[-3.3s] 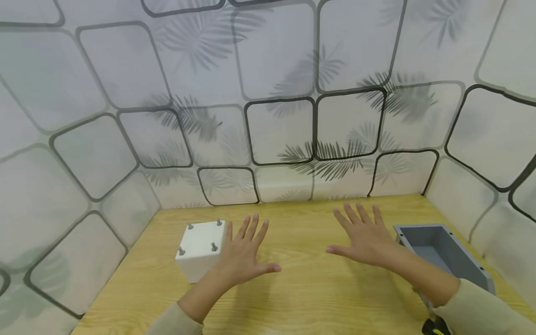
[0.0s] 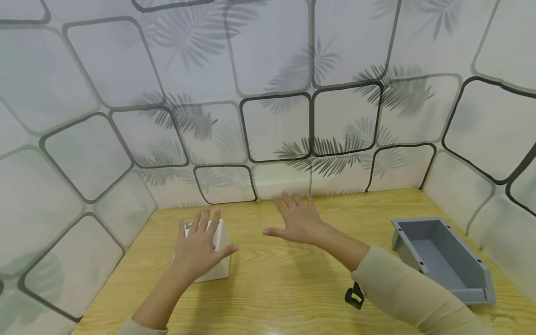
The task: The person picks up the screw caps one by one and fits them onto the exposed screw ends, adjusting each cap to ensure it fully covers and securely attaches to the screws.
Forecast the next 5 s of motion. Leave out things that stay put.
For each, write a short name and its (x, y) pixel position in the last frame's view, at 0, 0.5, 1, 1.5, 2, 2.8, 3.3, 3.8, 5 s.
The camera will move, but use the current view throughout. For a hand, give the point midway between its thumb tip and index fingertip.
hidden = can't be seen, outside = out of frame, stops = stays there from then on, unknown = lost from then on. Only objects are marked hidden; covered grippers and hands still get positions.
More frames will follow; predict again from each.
left hand: (228, 228) (218, 224) (211, 224) (201, 224) (191, 225) (184, 225) (183, 226) (181, 231) (188, 238)
right hand: (268, 213) (260, 214) (254, 215) (248, 214) (243, 218) (244, 218) (244, 221) (240, 222) (228, 232)

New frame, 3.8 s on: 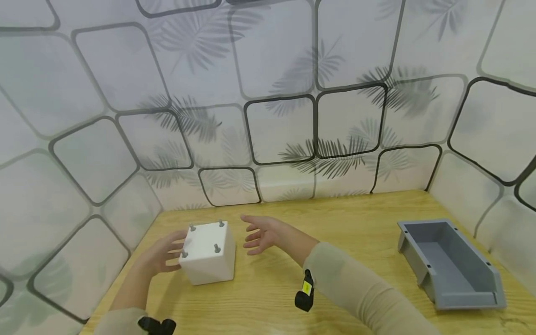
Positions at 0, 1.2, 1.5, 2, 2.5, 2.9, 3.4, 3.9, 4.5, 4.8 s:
white block with four screws: (208, 252) (208, 254) (207, 253) (208, 252) (210, 253) (211, 255) (214, 256) (218, 257) (224, 258) (226, 257)
left hand: (186, 233) (192, 240) (192, 241) (192, 242) (193, 243) (194, 246) (196, 246) (200, 247) (206, 246) (208, 246)
right hand: (244, 224) (233, 233) (228, 235) (226, 236) (226, 237) (227, 238) (232, 239) (237, 239) (243, 238) (245, 239)

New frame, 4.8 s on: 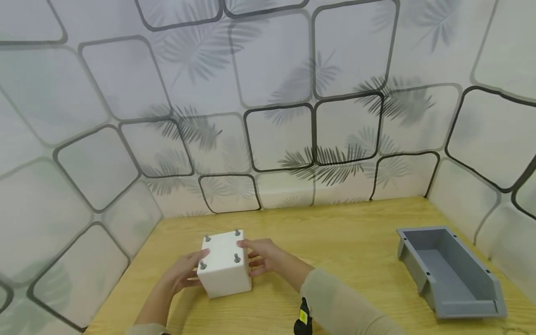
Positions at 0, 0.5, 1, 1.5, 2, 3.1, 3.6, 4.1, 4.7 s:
white block with four screws: (225, 263) (228, 263) (229, 263) (233, 262) (235, 262) (243, 260) (249, 258) (256, 258) (262, 257)
left hand: (207, 252) (210, 252) (212, 251) (214, 250) (217, 250) (226, 248) (232, 246) (239, 245) (245, 245)
right hand: (244, 245) (247, 244) (249, 244) (252, 244) (254, 243) (263, 242) (269, 241) (275, 240) (281, 240)

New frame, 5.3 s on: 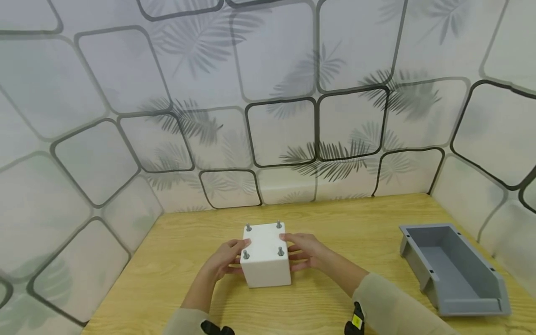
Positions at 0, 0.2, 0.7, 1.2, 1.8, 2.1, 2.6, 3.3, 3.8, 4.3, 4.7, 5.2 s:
white block with four screws: (265, 254) (267, 254) (270, 256) (275, 258) (280, 259) (282, 260) (286, 260) (294, 262) (301, 264) (306, 266) (310, 267) (313, 270)
left hand: (248, 241) (250, 241) (253, 243) (257, 244) (262, 246) (264, 246) (266, 248) (273, 247) (279, 249) (284, 251) (288, 252) (291, 253)
right hand: (284, 238) (285, 238) (289, 239) (291, 240) (297, 242) (298, 242) (303, 243) (312, 244) (317, 246) (323, 248) (326, 250) (330, 252)

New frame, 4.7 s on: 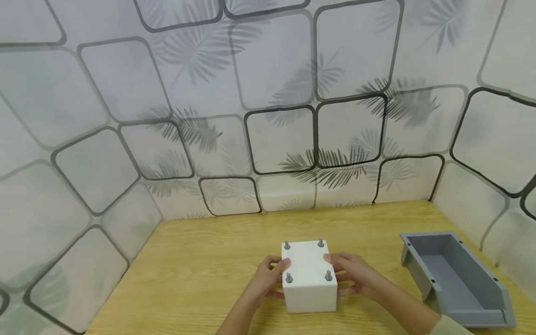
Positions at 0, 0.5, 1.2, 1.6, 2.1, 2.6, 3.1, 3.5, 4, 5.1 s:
white block with four screws: (309, 275) (312, 278) (317, 282) (319, 283) (319, 283) (318, 283) (319, 282) (318, 283) (322, 285) (323, 286)
left hand: (287, 259) (290, 261) (293, 264) (295, 265) (295, 264) (294, 264) (294, 263) (294, 264) (297, 265) (294, 259)
right hand: (326, 257) (329, 259) (334, 262) (335, 263) (335, 261) (334, 261) (342, 257) (350, 251) (364, 241) (393, 237)

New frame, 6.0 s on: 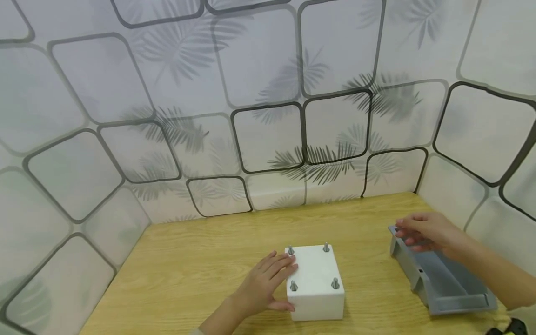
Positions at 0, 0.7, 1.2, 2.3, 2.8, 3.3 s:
right hand: (393, 224) (408, 223) (418, 226) (422, 250) unknown

